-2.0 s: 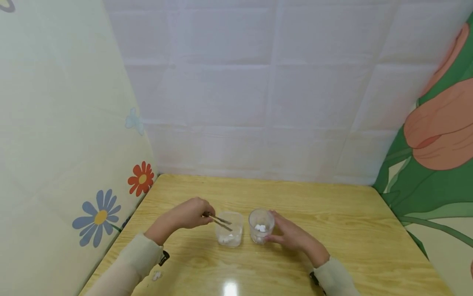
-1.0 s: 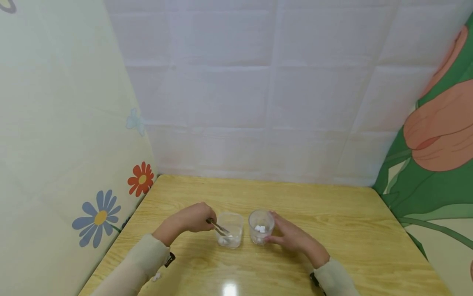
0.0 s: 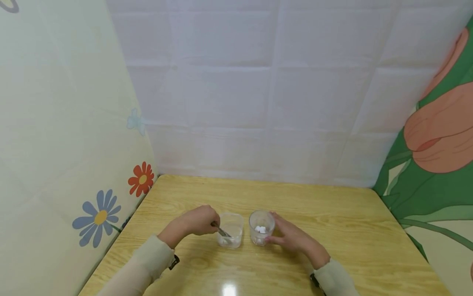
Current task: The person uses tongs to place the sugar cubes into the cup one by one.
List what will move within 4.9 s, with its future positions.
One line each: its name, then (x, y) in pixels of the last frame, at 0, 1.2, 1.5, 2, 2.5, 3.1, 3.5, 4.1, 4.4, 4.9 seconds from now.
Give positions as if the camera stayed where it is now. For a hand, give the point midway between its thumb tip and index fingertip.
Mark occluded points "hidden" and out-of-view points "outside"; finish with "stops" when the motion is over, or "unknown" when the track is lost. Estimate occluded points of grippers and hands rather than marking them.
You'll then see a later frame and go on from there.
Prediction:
small metal tongs: (222, 233) (222, 219) (225, 211) (238, 207) (246, 212) (251, 219) (253, 222) (254, 222) (256, 219) (247, 216)
white sugar cube: (230, 238) (233, 224) (237, 215) (251, 212) (259, 217) (262, 225) (263, 227) (263, 227) hidden hidden
left hand: (218, 234) (216, 220) (219, 213) (233, 209) (242, 213) (247, 220) (249, 223) (251, 224) (251, 220) (244, 218)

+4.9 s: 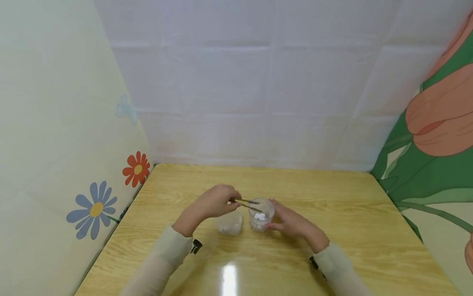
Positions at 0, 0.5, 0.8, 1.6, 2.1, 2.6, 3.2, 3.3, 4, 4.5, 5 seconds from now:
small metal tongs: (246, 204) (229, 203) (222, 206) (215, 216) (219, 218) (221, 220) (220, 221) (220, 221) (219, 218) (221, 213) (225, 208)
white sugar cube: hidden hidden hidden hidden hidden hidden (225, 226) (225, 226) (226, 223) (230, 219) (234, 213)
left hand: (243, 206) (227, 206) (218, 209) (212, 219) (211, 220) (213, 220) (213, 220) (213, 221) (213, 218) (215, 215) (218, 211)

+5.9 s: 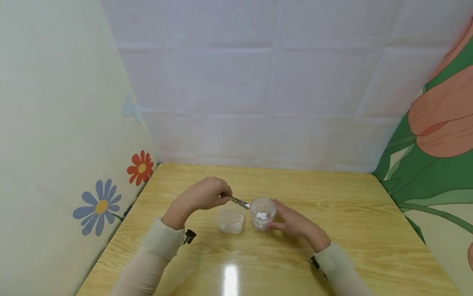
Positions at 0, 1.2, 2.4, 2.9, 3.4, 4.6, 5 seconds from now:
small metal tongs: (236, 201) (254, 205) (257, 208) (244, 197) (229, 195) (217, 212) (219, 214)
white sugar cube: (248, 206) (265, 210) (267, 214) (267, 217) (267, 217) hidden hidden
left hand: (230, 203) (250, 207) (253, 209) (240, 199) (226, 197) (210, 210) (213, 209)

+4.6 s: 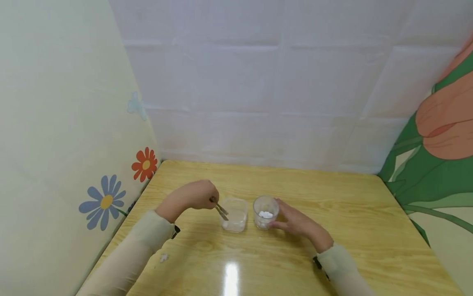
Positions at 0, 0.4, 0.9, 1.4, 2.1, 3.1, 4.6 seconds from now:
small metal tongs: (220, 210) (222, 211) (224, 212) (224, 214) (222, 210) (226, 197) (245, 197)
white sugar cube: (225, 224) (225, 224) (225, 224) (225, 222) (228, 218) (237, 203) (257, 202)
left hand: (214, 207) (216, 207) (220, 208) (220, 210) (217, 206) (221, 198) (241, 199)

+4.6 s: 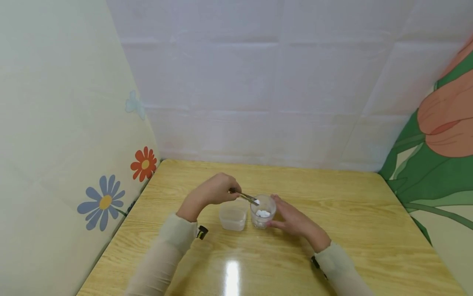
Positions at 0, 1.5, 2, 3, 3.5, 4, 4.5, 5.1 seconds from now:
small metal tongs: (245, 197) (254, 202) (238, 195) (225, 208) (228, 211) (231, 213) stops
white sugar cube: (257, 201) (265, 211) hidden hidden hidden hidden hidden hidden
left hand: (241, 198) (250, 203) (233, 196) (221, 209) (225, 212) (227, 214) stops

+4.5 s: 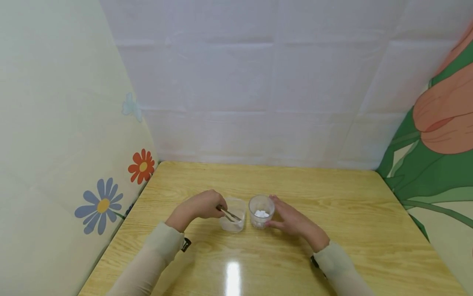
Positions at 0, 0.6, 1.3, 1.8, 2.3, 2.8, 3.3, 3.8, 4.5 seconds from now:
small metal tongs: (231, 215) (231, 216) (229, 211) (226, 206) (227, 200) (229, 192) (233, 191) (241, 194) (248, 200)
white sugar cube: (238, 221) (238, 221) (238, 217) (237, 212) (238, 206) (241, 198) (246, 196) (253, 199) (260, 207)
left hand: (227, 217) (228, 217) (225, 211) (222, 207) (223, 203) (224, 194) (229, 193) (237, 195) (244, 202)

